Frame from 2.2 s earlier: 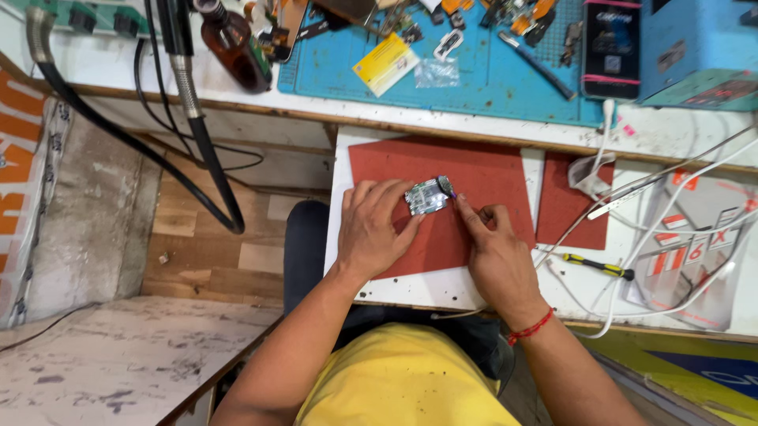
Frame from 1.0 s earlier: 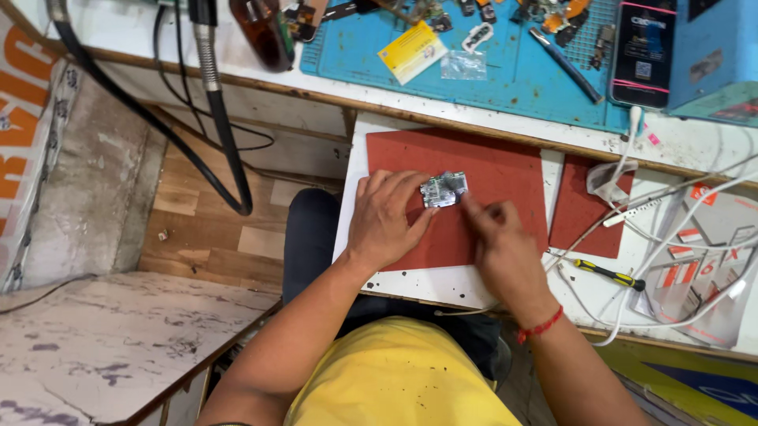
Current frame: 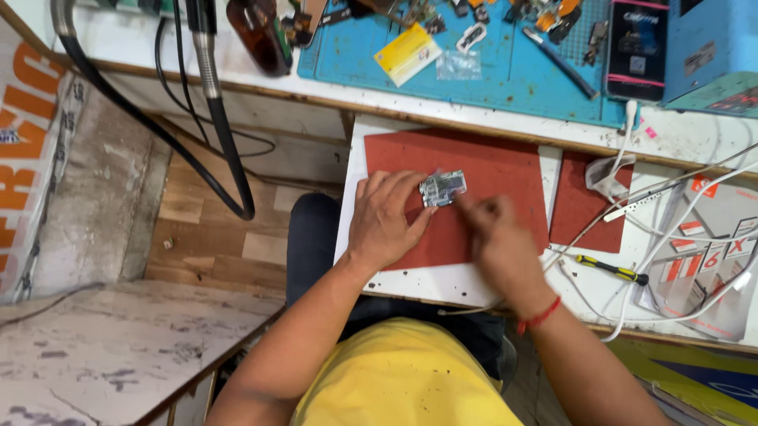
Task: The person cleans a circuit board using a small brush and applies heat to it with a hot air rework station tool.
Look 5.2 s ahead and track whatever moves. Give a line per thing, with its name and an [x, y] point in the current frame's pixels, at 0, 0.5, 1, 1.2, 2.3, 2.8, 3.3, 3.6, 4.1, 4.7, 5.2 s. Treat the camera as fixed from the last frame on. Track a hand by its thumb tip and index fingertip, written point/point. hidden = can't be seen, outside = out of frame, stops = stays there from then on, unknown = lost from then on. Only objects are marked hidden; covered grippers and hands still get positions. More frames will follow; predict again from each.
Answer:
purple and teal toothbrush: [457, 199] [478, 192] [459, 189] [475, 181] [467, 181] [455, 206] [451, 205] [465, 180] [469, 198] [467, 191] [465, 183]
right hand: [482, 233]/[459, 195] [498, 226]/[481, 187] [478, 226]/[461, 189] [495, 231]/[474, 189] [493, 218]/[472, 180] [484, 245]/[459, 207] [484, 239]/[454, 203] [495, 217]/[470, 177] [498, 238]/[471, 197] [496, 225]/[472, 188] [493, 217]/[473, 181]

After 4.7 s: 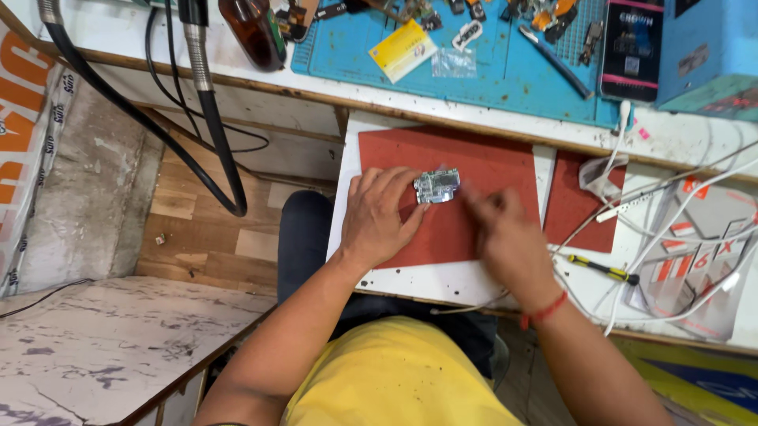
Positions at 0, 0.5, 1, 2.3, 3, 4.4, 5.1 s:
purple and teal toothbrush: [461, 188] [459, 180] [450, 186] [471, 185] [456, 180] [441, 200] [451, 197]
right hand: [489, 223]/[466, 185] [486, 215]/[468, 178] [479, 220]/[452, 187] [495, 222]/[479, 183] [496, 215]/[464, 177] [483, 227]/[449, 198] [488, 225]/[453, 194]

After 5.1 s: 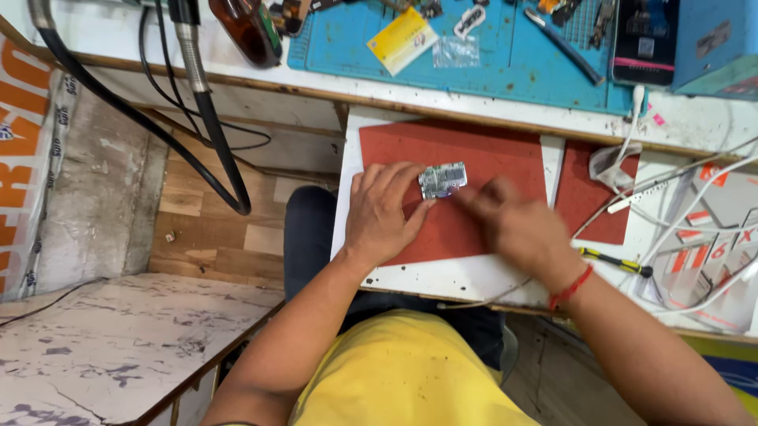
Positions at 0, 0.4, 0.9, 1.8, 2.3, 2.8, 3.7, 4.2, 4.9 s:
purple and teal toothbrush: [455, 193] [454, 199] [460, 187] [448, 190] [475, 174] [460, 188] [463, 179] [472, 177] [471, 212]
left hand: [429, 205]/[422, 168] [430, 203]/[422, 167] [429, 204]/[422, 167] [431, 204]/[422, 163] [430, 205]/[422, 168] [428, 207]/[422, 169] [556, 381]/[573, 338] [440, 223]/[429, 184] [444, 213]/[434, 167]
right hand: [494, 220]/[457, 189] [495, 230]/[459, 193] [494, 213]/[464, 181] [486, 218]/[452, 189] [507, 207]/[484, 172] [485, 231]/[463, 188] [485, 214]/[466, 178] [497, 216]/[478, 179] [484, 245]/[473, 208]

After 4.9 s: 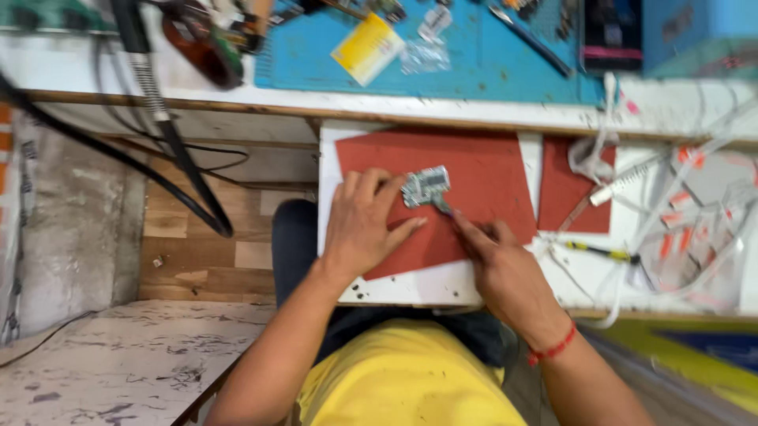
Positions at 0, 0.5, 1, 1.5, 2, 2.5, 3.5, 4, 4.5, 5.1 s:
purple and teal toothbrush: [454, 215] [449, 178] [444, 182] [425, 204] [430, 204] [432, 217] [432, 199] [434, 199] [432, 203] [447, 193]
left hand: [426, 220]/[411, 175] [416, 211]/[401, 177] [415, 210]/[399, 177] [414, 211]/[402, 176] [416, 216]/[398, 183] [415, 218]/[395, 190] [414, 221]/[399, 188] [416, 212]/[400, 185] [414, 210]/[397, 177] [411, 225]/[397, 194]
right hand: [471, 247]/[455, 211] [470, 211]/[454, 176] [482, 219]/[445, 174] [467, 239]/[430, 203] [473, 242]/[439, 203] [474, 258]/[439, 215] [472, 230]/[432, 193] [469, 234]/[435, 196] [469, 240]/[434, 204] [477, 229]/[451, 190]

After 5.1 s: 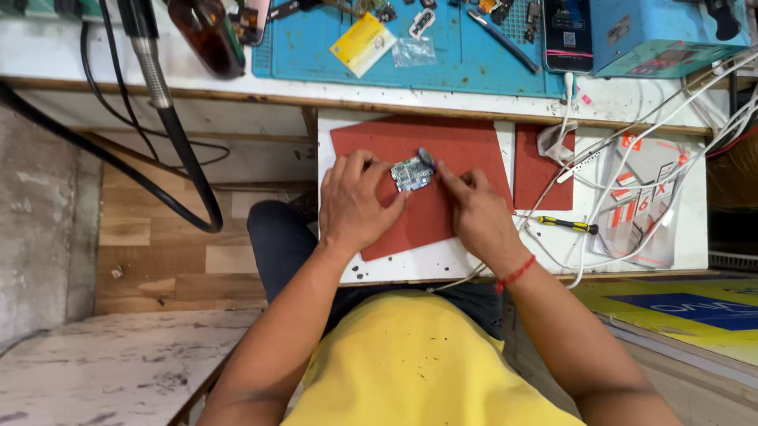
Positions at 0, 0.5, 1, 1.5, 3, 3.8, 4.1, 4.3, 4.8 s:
purple and teal toothbrush: [435, 167] [428, 165] [427, 171] [424, 178] [437, 160] [419, 183] [438, 166] [431, 175] [435, 158]
right hand: [462, 199]/[439, 164] [464, 192]/[432, 159] [456, 196]/[429, 171] [458, 206]/[429, 176] [469, 186]/[443, 158] [459, 207]/[423, 181] [471, 188]/[442, 162] [472, 195]/[437, 168] [470, 185]/[443, 158]

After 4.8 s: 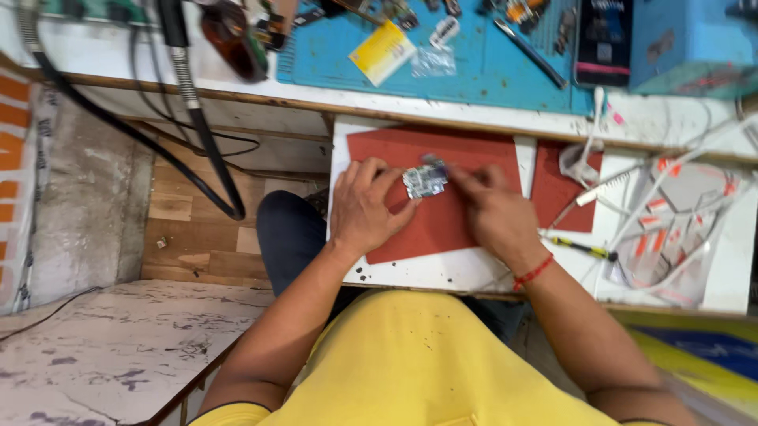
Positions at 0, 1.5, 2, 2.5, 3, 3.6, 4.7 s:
small green circuit board: [425, 180] [428, 180] [428, 180] [415, 187] [413, 193] [416, 187] [413, 185]
purple and teal toothbrush: [445, 169] [497, 197] [497, 197] [497, 197] hidden hidden hidden
black hot air gun with hose: hidden [389, 251] [338, 249] [330, 226] [323, 218] [328, 220] [331, 221]
left hand: [416, 207]/[404, 176] [345, 275]/[332, 245] [366, 227]/[366, 204] [355, 207]/[352, 196] [346, 205]/[344, 192] [357, 202]/[351, 187] [360, 202]/[354, 187]
right hand: [479, 200]/[453, 170] [416, 254]/[406, 213] [382, 262]/[384, 214] [440, 200]/[425, 165] [440, 198]/[426, 175] [441, 188]/[430, 168] [440, 186]/[428, 163]

